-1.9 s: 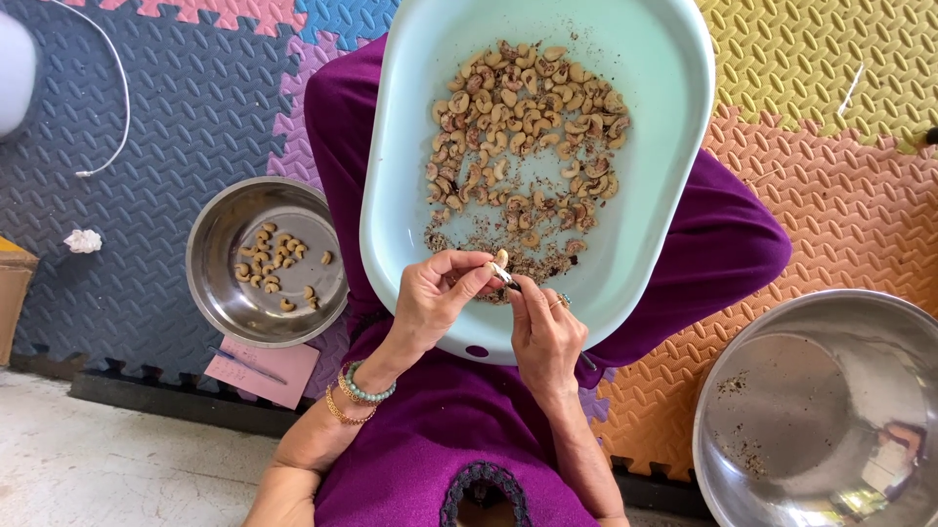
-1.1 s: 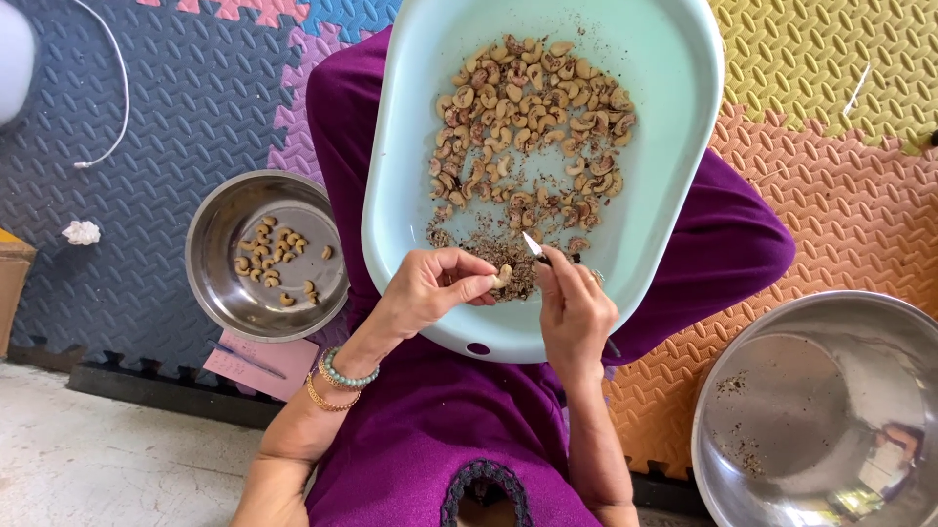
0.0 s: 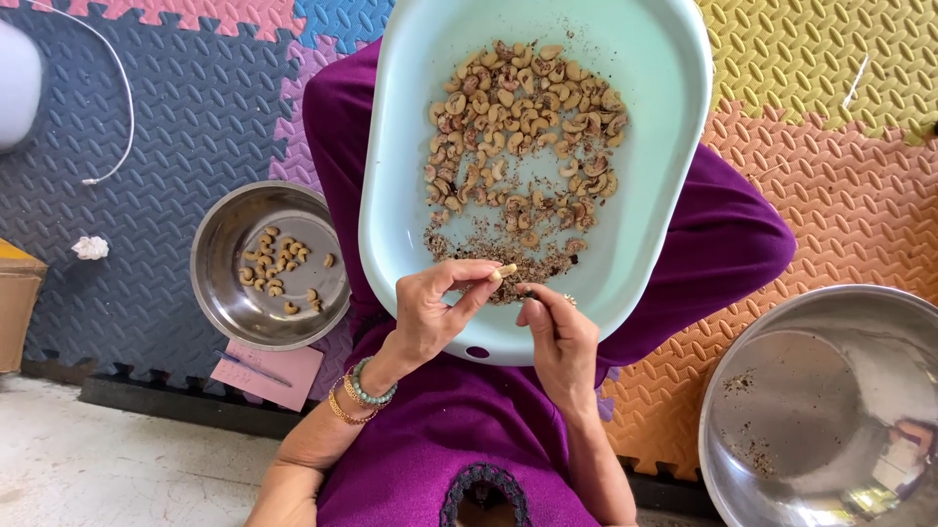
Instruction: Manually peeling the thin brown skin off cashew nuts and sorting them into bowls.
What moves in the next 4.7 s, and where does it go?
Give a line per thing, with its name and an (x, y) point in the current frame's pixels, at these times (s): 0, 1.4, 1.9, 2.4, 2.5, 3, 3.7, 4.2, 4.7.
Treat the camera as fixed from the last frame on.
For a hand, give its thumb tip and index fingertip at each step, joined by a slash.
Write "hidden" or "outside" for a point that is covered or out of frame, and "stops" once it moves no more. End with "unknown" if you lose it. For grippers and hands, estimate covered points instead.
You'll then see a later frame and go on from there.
left hand: (497, 283)/(495, 271) (507, 305)/(518, 270) (495, 298)/(508, 268) (502, 301)/(512, 262) (502, 303)/(510, 264) (505, 308)/(512, 268) stops

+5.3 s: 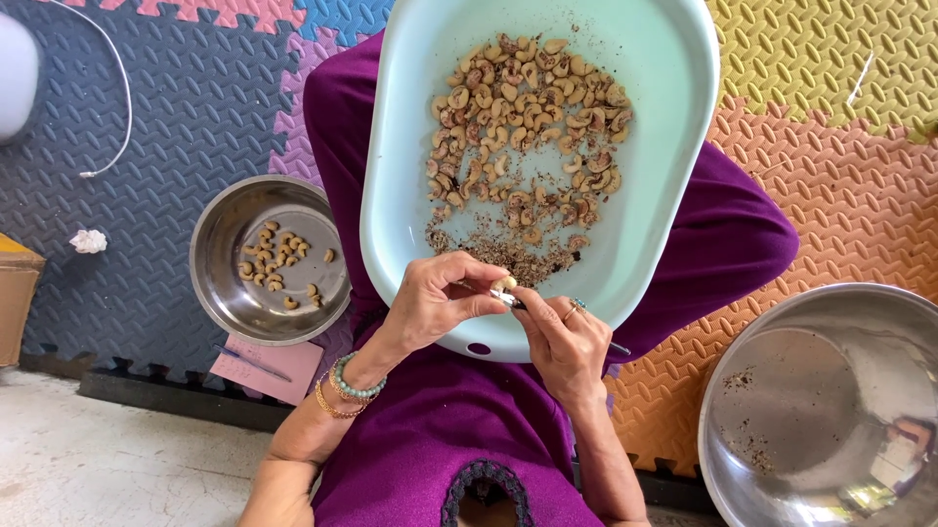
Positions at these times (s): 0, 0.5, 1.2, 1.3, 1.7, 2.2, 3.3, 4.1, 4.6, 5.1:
small black-handled peeling knife: (519, 303) (518, 300) (518, 299) (518, 299) (539, 301) (545, 297) (527, 283) (521, 287) stops
cashew nut: (506, 283) (504, 284) (502, 280) (502, 280) (494, 274) (509, 282) (504, 264) (499, 261) (498, 261) (495, 270)
left hand: (506, 309)/(504, 272) (510, 312)/(505, 273) (509, 308)/(502, 272) (508, 309)/(500, 273) (498, 295)/(491, 265) (502, 289)/(503, 269) (500, 282)/(490, 268) (498, 282)/(486, 262) (500, 283)/(486, 265) (494, 291)/(484, 275)
right hand: (524, 304)/(516, 289) (521, 303)/(513, 289) (522, 301)/(519, 283) (522, 300)/(519, 283) (534, 301)/(521, 290) (522, 291)/(520, 280) (531, 289)/(530, 271) (523, 296)/(522, 275) stops

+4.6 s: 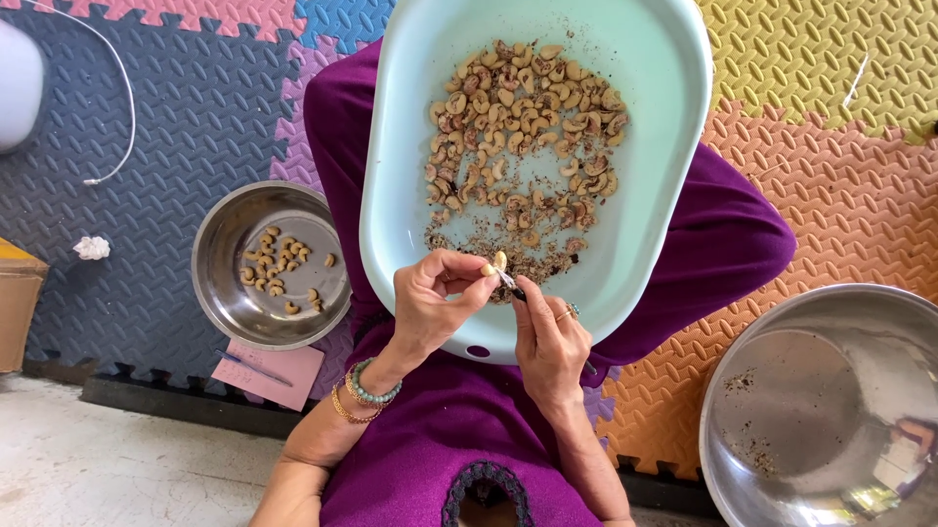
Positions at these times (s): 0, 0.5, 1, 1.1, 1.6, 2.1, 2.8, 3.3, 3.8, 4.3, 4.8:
small black-handled peeling knife: (517, 291) (513, 289) (532, 281) (532, 287) (537, 276) (521, 291) (526, 282) (518, 295) (539, 282) (540, 276) (535, 288)
cashew nut: (495, 263) (493, 272) (493, 287) (494, 275) (498, 276) (493, 267) (501, 285) (494, 264) (495, 275) (511, 291) (508, 274)
left hand: (498, 285)/(484, 268) (492, 293)/(482, 277) (489, 302)/(483, 282) (488, 294)/(482, 273) (491, 292)/(487, 268) (483, 276)/(485, 258) (491, 294)/(492, 274) (490, 287)/(482, 266) (492, 289)/(486, 272) (503, 291)/(507, 280) (494, 275)/(504, 261)
right hand: (521, 298)/(520, 279) (519, 295)/(516, 276) (531, 289)/(521, 274) (531, 293)/(518, 279) (518, 292)/(519, 272) (523, 298)/(517, 279) (530, 289)/(522, 270) (521, 301)/(518, 278) (540, 291)/(534, 271) (528, 290)/(523, 282) (537, 298)/(526, 282)

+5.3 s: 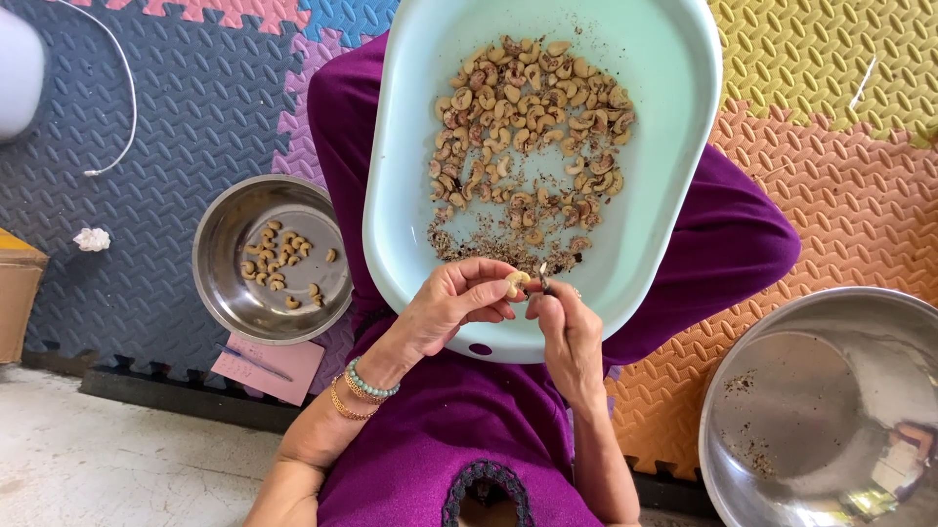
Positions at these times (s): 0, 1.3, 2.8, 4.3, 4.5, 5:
small black-handled peeling knife: (545, 284) (530, 303) (523, 296) (589, 284) stops
cashew nut: (516, 281) (507, 281) (504, 284) (320, 289) stops
left hand: (503, 286)/(513, 275) (497, 287)/(507, 268) (502, 290)/(503, 271) (518, 213)/(528, 217) (533, 215)/(546, 216) (545, 260)/(550, 258)
right hand: (545, 296)/(526, 297) (535, 308)/(525, 293) (529, 301)/(529, 285) (581, 284)/(582, 271) stops

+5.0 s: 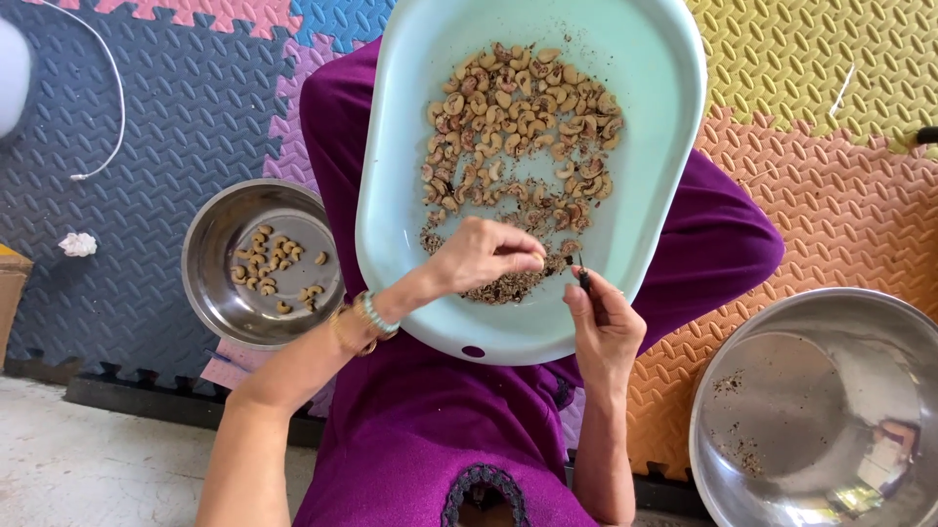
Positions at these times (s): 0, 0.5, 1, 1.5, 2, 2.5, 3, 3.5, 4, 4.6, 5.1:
small black-handled peeling knife: (585, 281) (566, 291) (550, 295) (553, 305) (557, 307) (557, 305) (560, 301) (527, 317) (522, 315) stops
cashew nut: (538, 262) (531, 296) (522, 290) (513, 287) (517, 291) (516, 297) (512, 297) (512, 298) (509, 298) (508, 294) (505, 290)
left hand: (537, 262)/(542, 260) (520, 300)/(535, 282) (515, 294)/(521, 279) (516, 305)/(519, 283) (511, 304)/(519, 281) (517, 318)/(513, 284) (508, 317)/(512, 285) (500, 314)/(512, 285) (501, 316)/(508, 288) (504, 316)/(510, 285) (502, 311)/(502, 281)
right hand: (571, 289)/(573, 273) (546, 297)/(543, 289) (527, 297)/(535, 280) (522, 295)/(528, 283) (531, 289)/(525, 279) (526, 291)/(525, 287) (549, 302)/(540, 279) (529, 321)/(514, 312) (522, 319)/(516, 305) stops

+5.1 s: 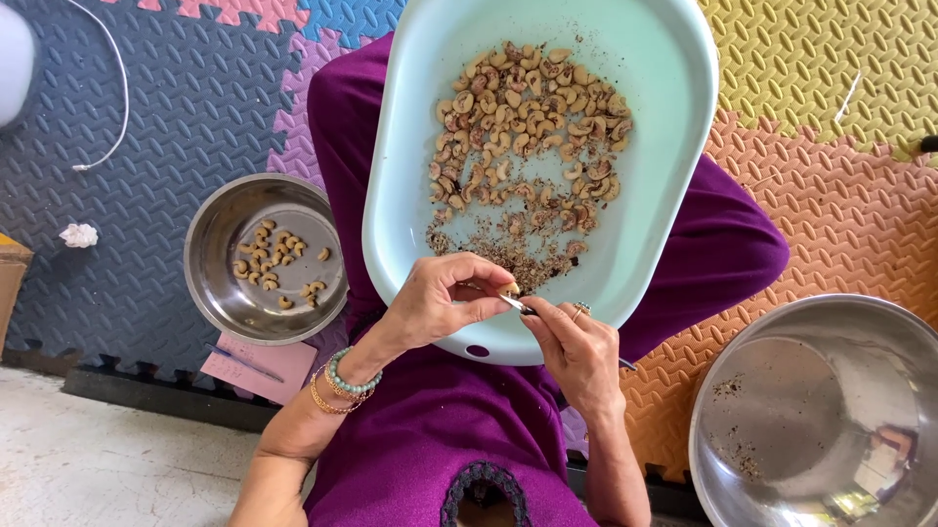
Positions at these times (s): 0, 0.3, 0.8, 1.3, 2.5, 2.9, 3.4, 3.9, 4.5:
left hand: (507, 311)/(507, 280) (504, 310)/(504, 279) (503, 304)/(502, 274) (501, 302)/(499, 271) (499, 297)/(504, 271) stops
right hand: (529, 318)/(523, 303) (530, 313)/(527, 298) (528, 309)/(524, 297) (526, 307)/(528, 293) (525, 310)/(515, 301) (524, 310)/(515, 300) (523, 303)/(520, 286) (527, 300)/(521, 284) (530, 297)/(519, 287)

